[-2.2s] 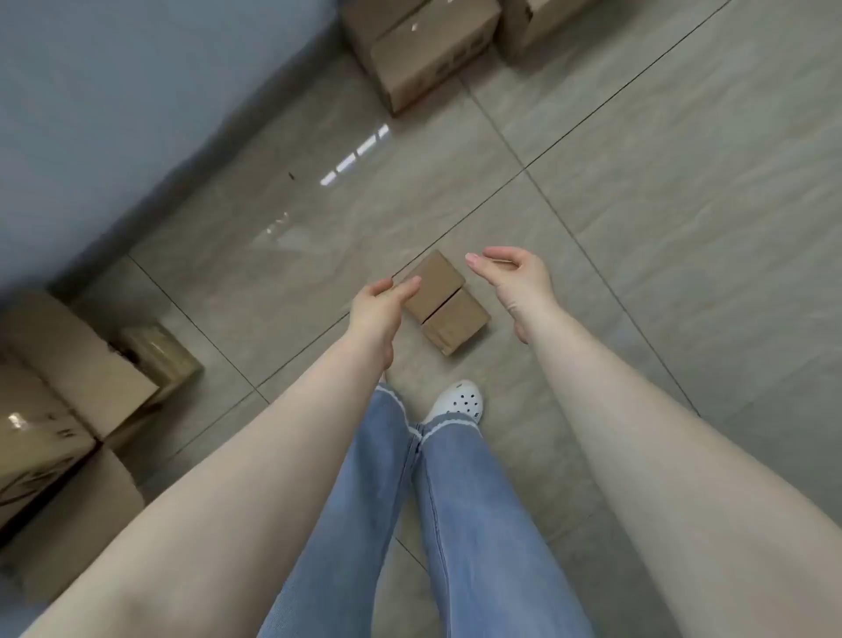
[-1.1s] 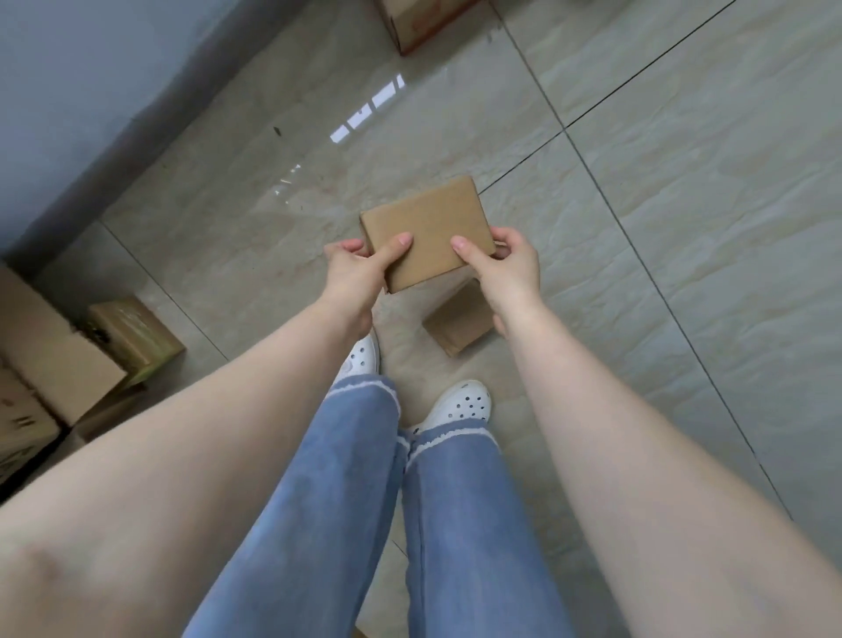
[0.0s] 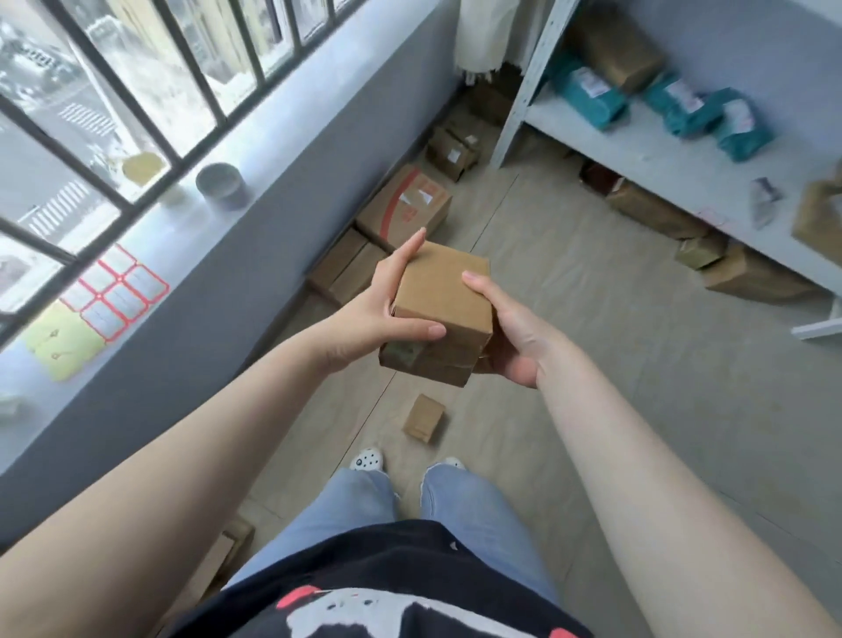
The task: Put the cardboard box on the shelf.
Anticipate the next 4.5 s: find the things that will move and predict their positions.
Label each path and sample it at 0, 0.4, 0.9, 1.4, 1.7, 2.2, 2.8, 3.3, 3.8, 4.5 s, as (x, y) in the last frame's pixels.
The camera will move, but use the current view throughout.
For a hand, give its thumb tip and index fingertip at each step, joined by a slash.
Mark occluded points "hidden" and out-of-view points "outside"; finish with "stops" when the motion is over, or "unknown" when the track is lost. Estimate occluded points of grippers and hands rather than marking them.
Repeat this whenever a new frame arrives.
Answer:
small cardboard box with white shipping label: (439, 313) (436, 293) (458, 262) (445, 263) (445, 266) (451, 270) (443, 246) (437, 275) (450, 178) (459, 208)
left hand: (448, 336)/(432, 234) (444, 266)/(426, 212) (453, 246)/(442, 212) (427, 202)/(457, 228) (457, 230)/(455, 205) (463, 226)/(450, 201) (460, 213)/(390, 150) (465, 257)/(428, 203) (476, 174)/(427, 181) (469, 231)/(462, 158)
right hand: (460, 273)/(442, 304) (467, 254)/(482, 208) (474, 230)/(469, 219) (432, 271)/(484, 188) (464, 217)/(483, 198) (473, 245)/(475, 223) (480, 246)/(507, 220) (478, 239)/(496, 209) (498, 218)/(501, 200) (484, 227)/(510, 187)

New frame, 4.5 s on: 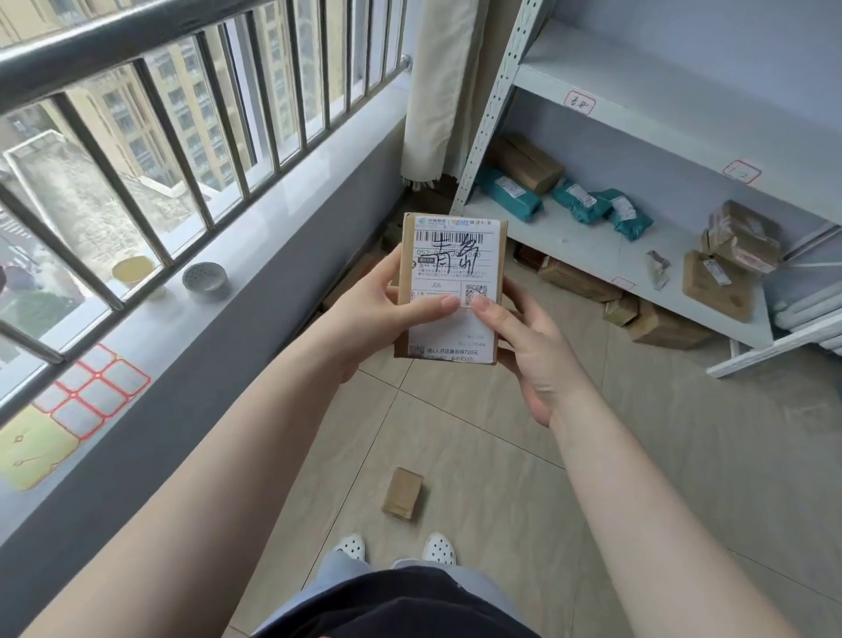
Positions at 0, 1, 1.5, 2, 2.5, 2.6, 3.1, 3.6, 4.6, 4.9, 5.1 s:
small cardboard box with white shipping label: (450, 288) (575, 358) (726, 402) (725, 326) (720, 234) (719, 222) (710, 157) (695, 97) (725, 39) (770, 0) outside
left hand: (463, 303)/(448, 255) (583, 372)/(551, 326) (756, 415)/(695, 372) (749, 329)/(694, 306) (727, 233)/(697, 221) (727, 219)/(699, 208) (722, 152)/(696, 150) (706, 89)/(684, 90) (727, 39)/(713, 24) outside outside
right hand: (471, 300)/(481, 272) (594, 378)/(598, 355) (749, 417)/(735, 397) (743, 336)/(728, 326) (739, 238)/(723, 239) (736, 225)/(723, 225) (722, 160)/(710, 160) (704, 97)/(695, 104) (736, 42)/(732, 45) (777, 9)/(779, 5) outside

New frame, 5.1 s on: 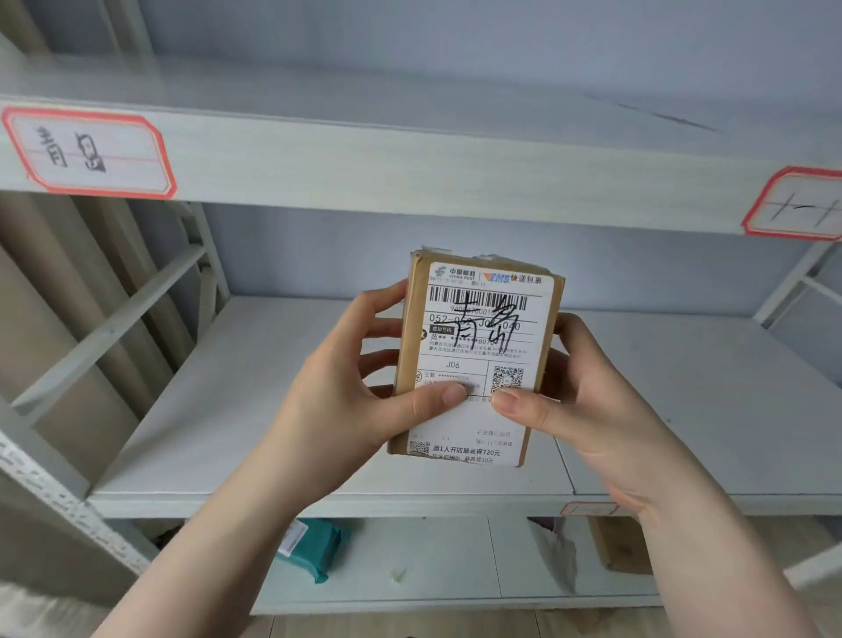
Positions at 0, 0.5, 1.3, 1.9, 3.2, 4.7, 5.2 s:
small cardboard box with white shipping label: (475, 359) (554, 331) (699, 89) outside (426, 8) (437, 36) (438, 38)
left hand: (470, 404)/(421, 303) (542, 380)/(489, 274) (686, 132)/(571, 32) outside outside/(398, 5) (437, 28)/(418, 48) (440, 37)/(413, 68)
right hand: (502, 409)/(509, 329) (611, 378)/(586, 291) (784, 167)/(711, 82) outside outside/(443, 14) (432, 47)/(442, 50) (430, 20)/(467, 41)

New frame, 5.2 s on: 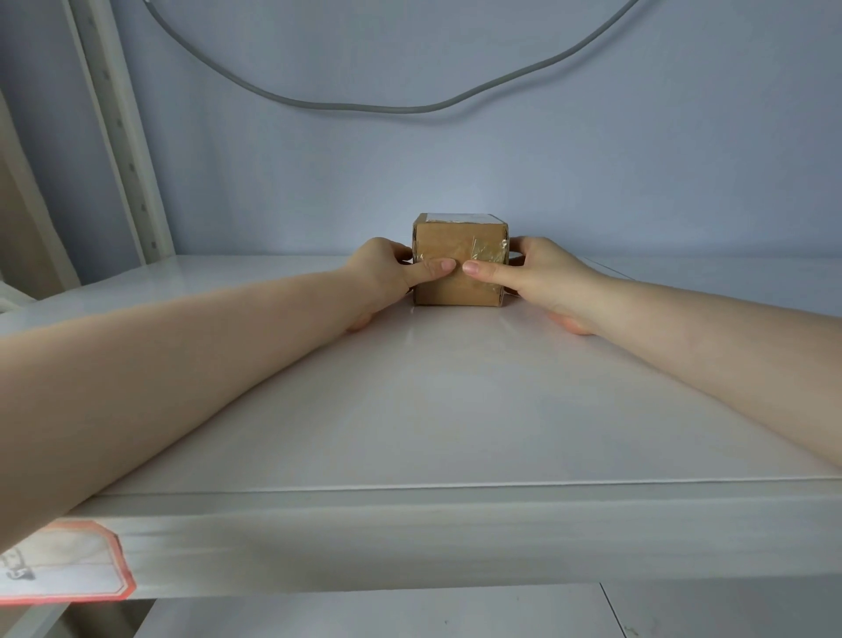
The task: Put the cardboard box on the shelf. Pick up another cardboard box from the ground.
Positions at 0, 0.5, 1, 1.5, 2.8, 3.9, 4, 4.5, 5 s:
left hand: (464, 263)/(433, 276) (421, 243)/(392, 252) unknown
right hand: (457, 265)/(486, 246) (504, 252)/(519, 248) (505, 602)/(445, 618) unknown

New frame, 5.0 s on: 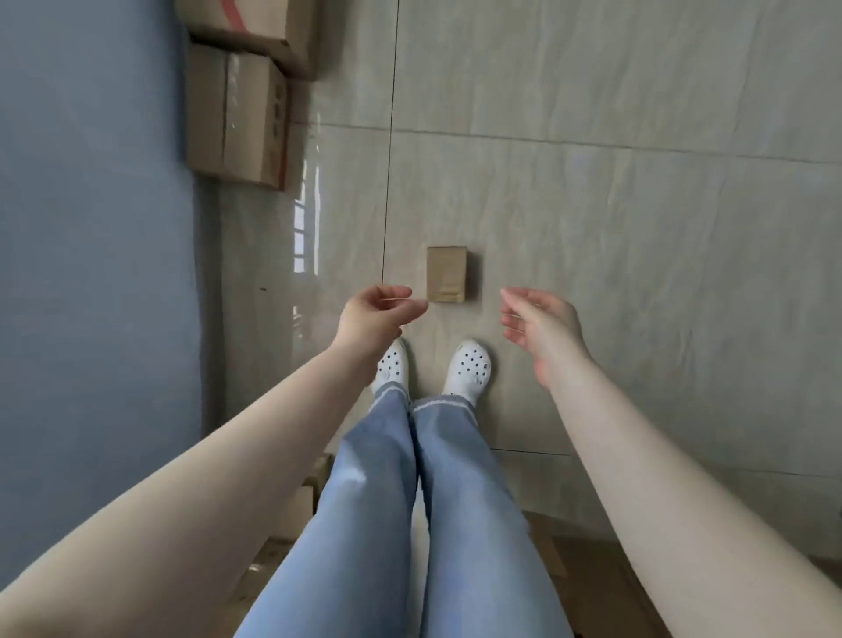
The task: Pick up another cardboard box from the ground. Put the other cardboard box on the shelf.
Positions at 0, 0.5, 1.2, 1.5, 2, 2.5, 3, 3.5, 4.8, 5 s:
small cardboard box with scribbled numbers on label: (446, 274) (447, 273) (445, 279) (413, 399) hidden hidden hidden hidden hidden hidden
left hand: (426, 306)/(413, 296) (437, 287)/(416, 283) (434, 291)/(399, 304) (399, 524)/(274, 291) unknown
right hand: (498, 292)/(505, 294) (449, 284)/(469, 284) (442, 307)/(470, 291) (453, 491)/(463, 328) unknown

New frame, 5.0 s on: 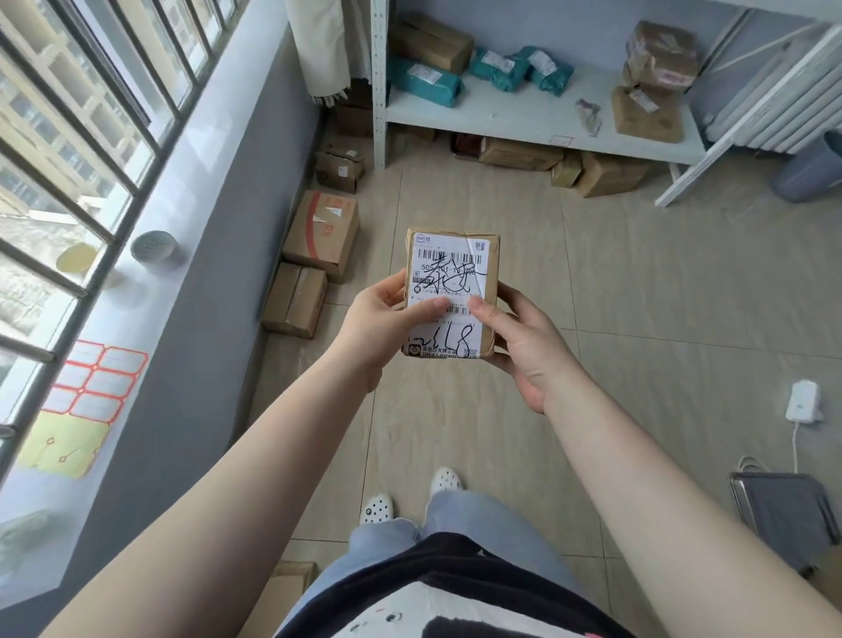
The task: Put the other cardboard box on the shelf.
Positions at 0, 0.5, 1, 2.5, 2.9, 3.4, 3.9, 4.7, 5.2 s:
small cardboard box with scribbled numbers on label: (450, 295) (505, 223) (528, 134) outside outside outside outside outside outside
left hand: (444, 306)/(442, 283) (504, 227)/(498, 215) (530, 132)/(525, 125) outside outside outside outside outside outside
right hand: (467, 299)/(474, 278) (520, 221)/(518, 217) (542, 130)/(536, 134) outside outside outside outside outside outside

